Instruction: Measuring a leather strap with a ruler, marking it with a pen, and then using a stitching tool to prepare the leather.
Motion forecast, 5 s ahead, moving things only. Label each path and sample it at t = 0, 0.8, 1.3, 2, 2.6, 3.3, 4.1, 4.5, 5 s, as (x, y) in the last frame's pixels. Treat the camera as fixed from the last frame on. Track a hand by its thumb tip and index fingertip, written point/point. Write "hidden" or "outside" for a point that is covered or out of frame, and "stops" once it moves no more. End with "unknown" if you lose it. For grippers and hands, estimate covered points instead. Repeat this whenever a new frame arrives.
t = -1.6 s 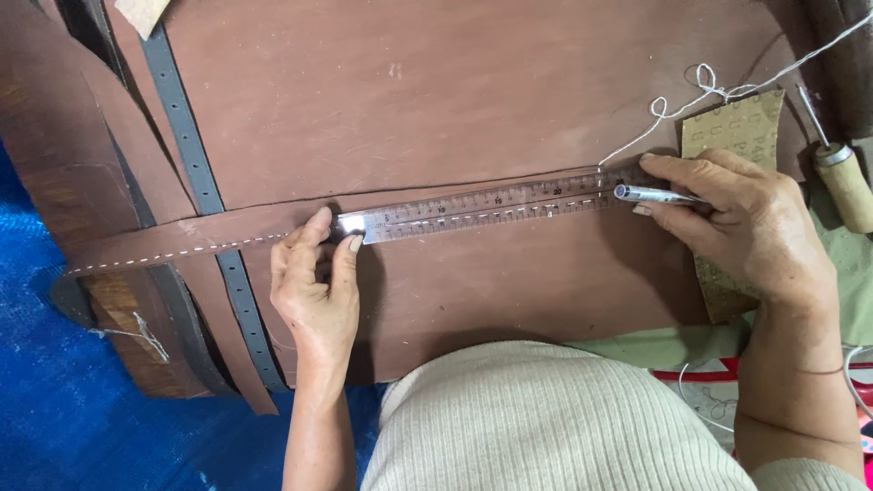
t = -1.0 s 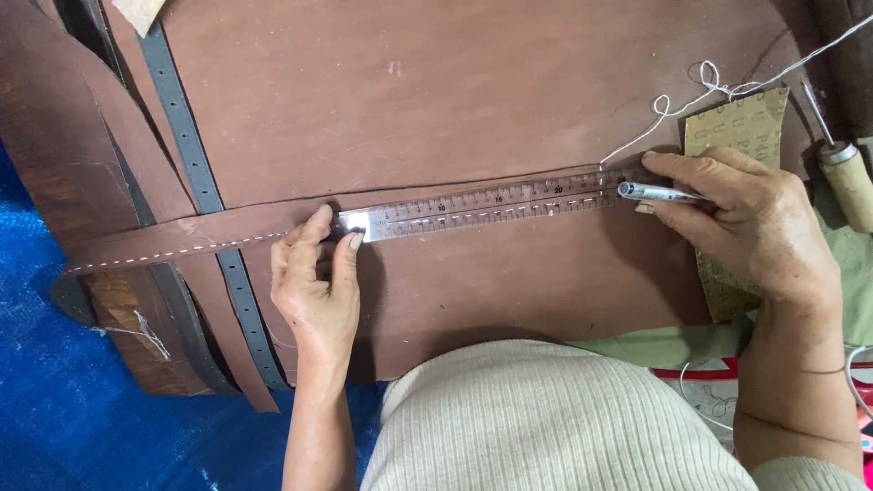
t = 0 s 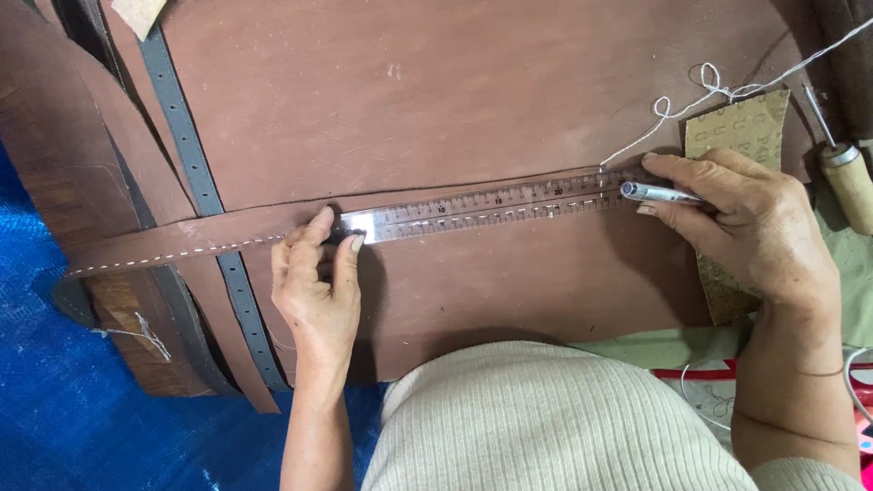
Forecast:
silver marking pen: (666, 195) (668, 192) (673, 184) (679, 178) (671, 175) (677, 177) (773, 205) (766, 178) (664, 174)
left hand: (354, 240)/(326, 215) (354, 239)/(327, 213) (358, 240)/(337, 215) (357, 242)/(353, 222) (464, 255)/(486, 215) (490, 251)/(524, 204) (514, 249)/(527, 205) stops
right hand: (651, 209)/(653, 160) (653, 210)/(652, 158) (652, 205)/(654, 159) (654, 198)/(664, 154) (651, 200)/(656, 159) (652, 201)/(661, 157) (808, 165)/(729, 194) (741, 170)/(703, 207) (596, 181)/(579, 197)

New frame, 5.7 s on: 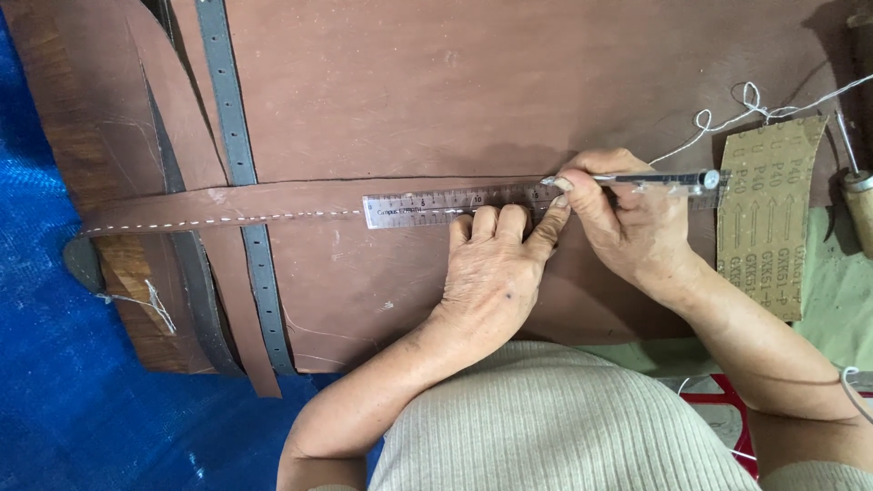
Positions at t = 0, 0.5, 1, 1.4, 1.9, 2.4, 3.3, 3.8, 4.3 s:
clear plastic ruler: (537, 199) (546, 201) (549, 204) (557, 205) (581, 217) (580, 260) (631, 299) (649, 281) hidden
silver marking pen: (636, 179) (672, 185) (705, 179) (757, 177) (779, 200) (671, 167) (754, 225) (794, 219) hidden
left hand: (527, 250)/(563, 201) (540, 246)/(563, 202) (544, 245)/(561, 203) (543, 244)/(562, 203) (532, 245)/(566, 209) (538, 272)/(548, 255) (538, 315)/(548, 305) stops
right hand: (567, 174)/(567, 175) (603, 179)/(610, 170) (631, 175)/(641, 166) (690, 159)/(695, 160) (740, 192)/(742, 182) (664, 223)/(684, 167) (735, 258)/(758, 208) (763, 246)/(768, 240) (872, 171)/(864, 165)

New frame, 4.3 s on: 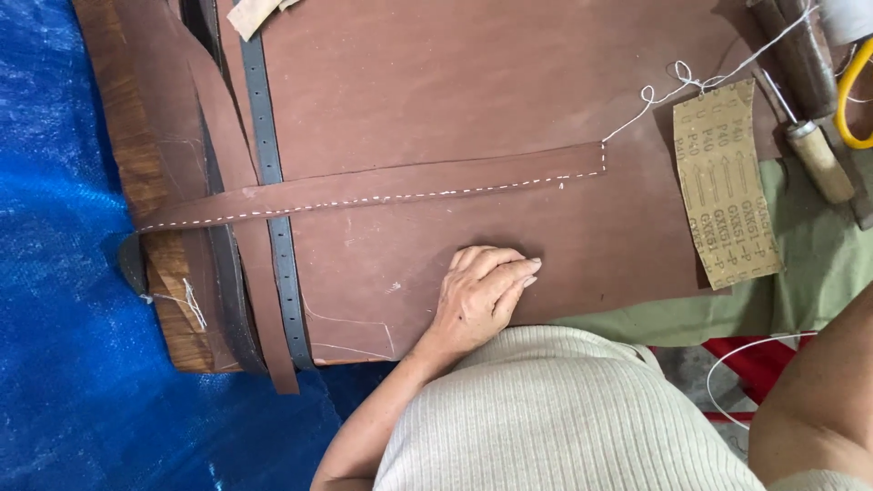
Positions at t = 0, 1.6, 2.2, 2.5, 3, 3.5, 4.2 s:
brown leather strap with white stitching: (322, 191) (322, 191) (323, 188) (318, 189) (320, 187) (305, 149) (315, 141)
wooden-handled awl: (812, 147) (812, 147) (812, 147) (812, 147) (808, 142) (638, 145) (570, 113)
white thread: (686, 82) (686, 82) (686, 82) (686, 82) (686, 82) (686, 82) (684, 40)
left hand: (527, 278)/(535, 269) (525, 272)/(535, 263) (541, 267)/(530, 230) (519, 200)/(524, 213) (531, 173)/(512, 181) (511, 65)/(507, 44) (522, 76)/(522, 78)
right hand: (811, 129)/(805, 127) (615, 165)/(609, 146) (542, 208)/(545, 179) (684, 159)/(687, 133) (797, 153)/(822, 111) (635, 90)/(637, 76) (536, 51)/(536, 57)

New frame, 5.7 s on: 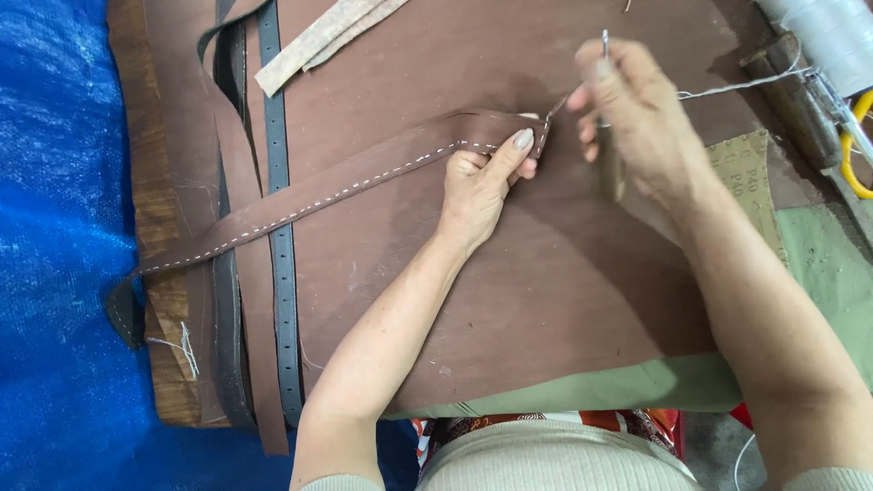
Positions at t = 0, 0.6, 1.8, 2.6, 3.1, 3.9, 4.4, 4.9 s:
brown leather strap with white stitching: (321, 187) (311, 188) (305, 176) (352, 224) stops
wooden-handled awl: (608, 143) (577, 188) (625, 203) (687, 278) (622, 274) (824, 170) (752, 152) (750, 143)
white thread: (689, 94) (687, 119) stops
left hand: (527, 137)/(529, 159) (512, 124)/(519, 135) (468, 126)/(475, 103) (555, 321)/(545, 273) (595, 322)/(596, 305) (582, 225)/(596, 219) (579, 223)/(602, 212) (579, 224)/(601, 210)
right hand: (588, 62)/(582, 63) (549, 133)/(536, 107) (570, 142)/(582, 147) (724, 185)/(674, 196) (694, 231)/(727, 196) (767, 177)/(795, 158) (696, 170)/(724, 156) (699, 163)/(725, 150)

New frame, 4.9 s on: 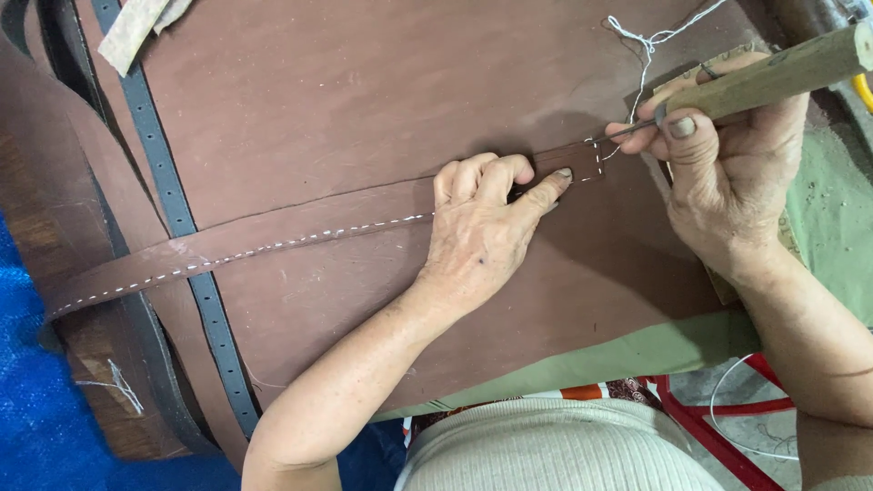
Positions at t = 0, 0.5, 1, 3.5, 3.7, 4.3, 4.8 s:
wooden-handled awl: (750, 86) (737, 89) (682, 107) (654, 114) (646, 99) (650, 102) (644, 116)
dark wooden mallet stick: (812, 25) (812, 25) (812, 25) (762, 67) (764, 73) (769, 91) (774, 109)
left hand: (538, 193)/(562, 175) (539, 192)/(563, 175) (562, 199)/(559, 155) (661, 144)/(672, 83) (659, 139)/(668, 87) (654, 144)/(661, 97) (662, 151)/(636, 124)
right hand: (677, 109)/(712, 86) (671, 114)/(704, 88) (616, 144)/(629, 111) (758, 127)/(814, 18) outside/(816, 51) outside (783, 150)/(761, 75)

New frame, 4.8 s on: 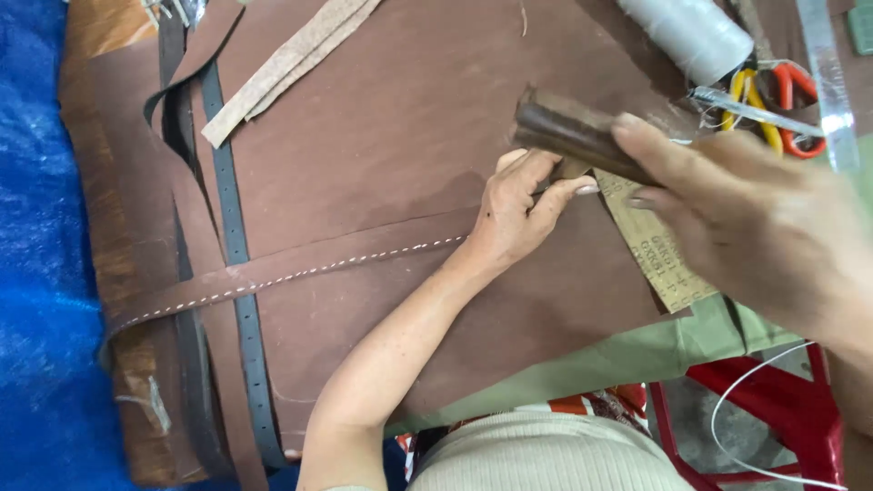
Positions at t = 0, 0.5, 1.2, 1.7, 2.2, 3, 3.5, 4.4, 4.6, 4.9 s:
wooden-handled awl: (573, 166) (578, 162) (553, 160) (525, 159) (496, 143) (479, 138) (492, 146) stops
dark wooden mallet stick: (634, 153) (709, 115) (599, 200) (597, 210) (596, 212) (589, 211) (600, 212) stops
left hand: (587, 188)/(569, 172) (587, 194)/(586, 144) (576, 190)/(550, 159) (562, 186)/(532, 167) (515, 157)/(505, 136) (506, 156)/(482, 130) (515, 164)/(504, 133) (521, 168)/(509, 136) stops
right hand: (660, 183)/(629, 137) (685, 156)/(705, 82) (560, 220)/(559, 208) (558, 221)/(563, 203) (559, 224)/(563, 201) (557, 236)/(555, 200) (566, 231)/(566, 204) stops

